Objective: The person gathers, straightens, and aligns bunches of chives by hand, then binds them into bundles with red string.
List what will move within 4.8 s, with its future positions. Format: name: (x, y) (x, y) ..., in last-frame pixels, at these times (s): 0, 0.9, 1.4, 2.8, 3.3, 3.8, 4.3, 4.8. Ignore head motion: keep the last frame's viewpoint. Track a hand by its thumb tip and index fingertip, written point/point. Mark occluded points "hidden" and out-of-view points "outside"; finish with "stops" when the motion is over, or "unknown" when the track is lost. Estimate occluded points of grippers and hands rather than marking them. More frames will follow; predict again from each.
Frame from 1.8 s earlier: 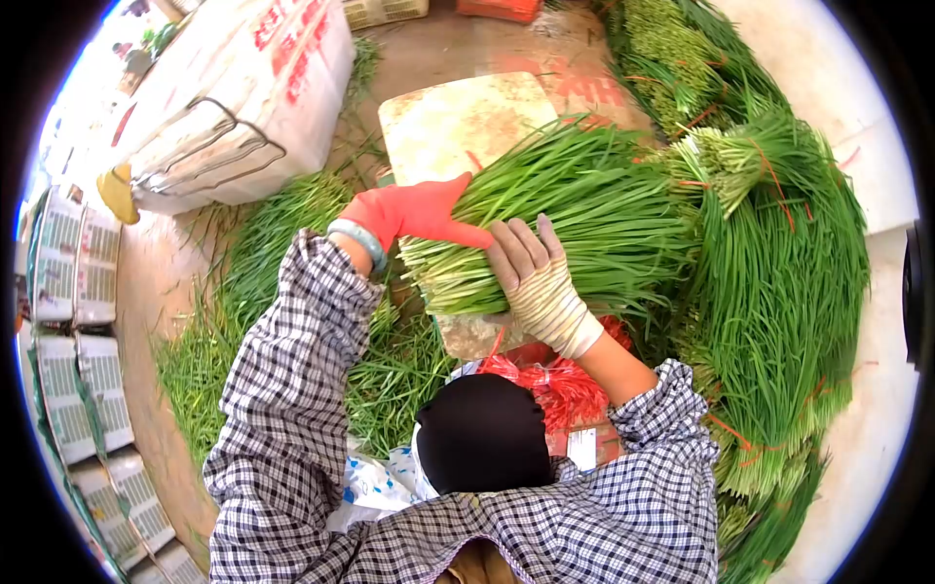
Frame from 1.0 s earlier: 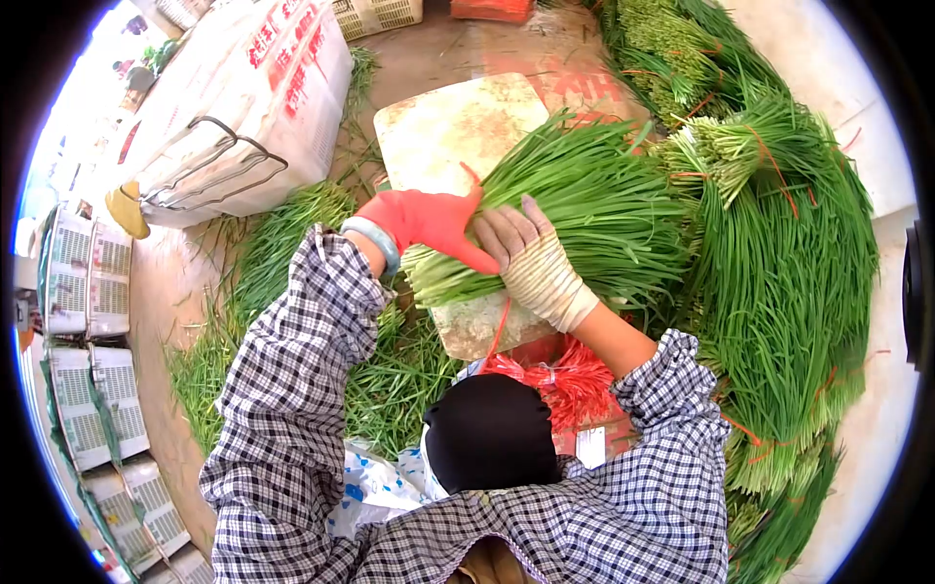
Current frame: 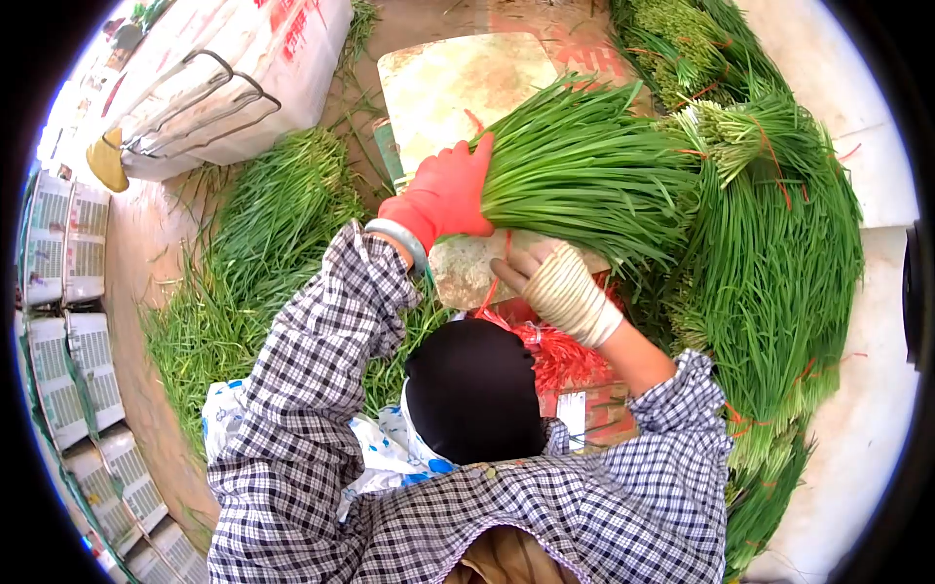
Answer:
bunch of green chives: (562, 175) (567, 155) (550, 162) (554, 172) (550, 166) (544, 180) stops
red tying string: (507, 248) (484, 192) (496, 179) (510, 184) (503, 182) (503, 202) (501, 209) (503, 215)
left hand: (487, 227)/(485, 137) (484, 216)/(472, 160) (472, 124)/(482, 94) (473, 134)/(481, 129) (486, 138)/(482, 138) (465, 134)/(469, 144) (468, 130)/(467, 137) (462, 132)/(467, 132)
right hand: (516, 296)/(499, 258) (480, 139)/(485, 129) (495, 145)/(498, 141) (496, 148)/(497, 135) (498, 142)/(497, 128) (482, 159)/(483, 153) (482, 159)/(479, 147) (484, 157)/(484, 153)

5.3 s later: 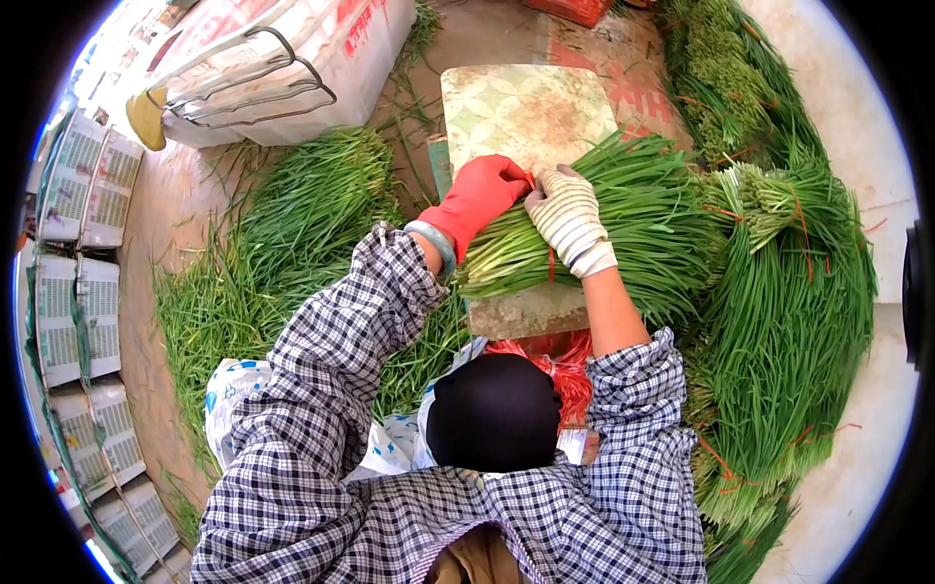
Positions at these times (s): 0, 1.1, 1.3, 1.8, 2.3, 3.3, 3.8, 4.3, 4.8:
bunch of green chives: (596, 226) (591, 229) (593, 225) (597, 235) (614, 252) (713, 140) (644, 128) (592, 230) (590, 243)
red tying string: (551, 261) (552, 258) (552, 257) (554, 250) (561, 245) (586, 227) (562, 234) (546, 239) (534, 243)
left hand: (523, 188)/(522, 180) (523, 192)/(522, 188) (524, 184)/(524, 189) (562, 180)/(528, 149) (563, 262)/(567, 197) (555, 153)/(572, 97) (497, 153)/(513, 119) (558, 173)/(554, 148) (487, 297)/(473, 280)
right hand: (535, 188)/(538, 188) (532, 191)/(535, 183) (530, 189)/(534, 182) (544, 201)/(543, 195) (562, 243)/(565, 248) (606, 218)/(633, 158) (517, 219)/(527, 185) (533, 278)/(520, 255) (543, 250)/(546, 233)

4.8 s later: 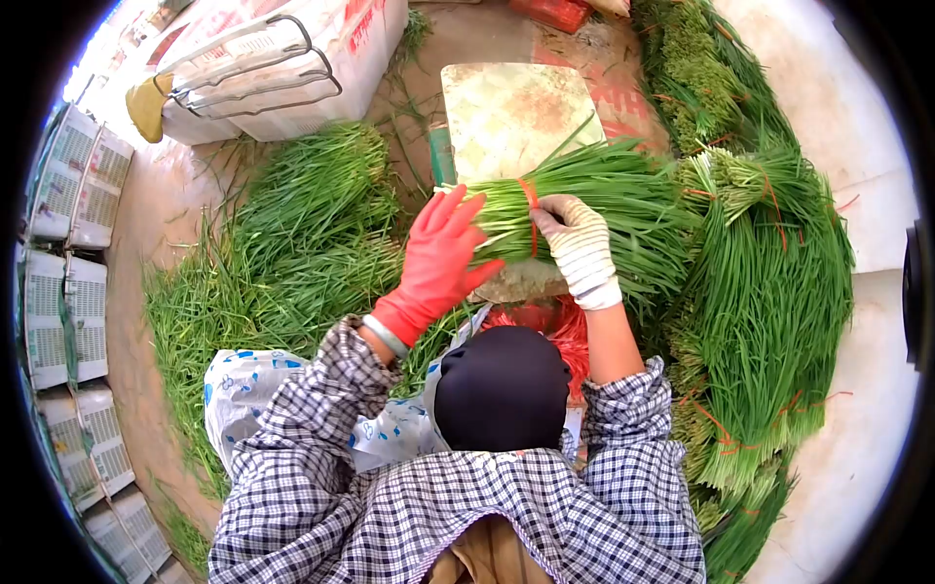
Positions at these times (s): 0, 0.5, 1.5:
left hand: (492, 256)/(480, 239) (492, 248)/(482, 238) (406, 273)/(401, 261)
right hand: (540, 214)/(542, 200) (553, 198)/(548, 192) (557, 193)/(553, 194)

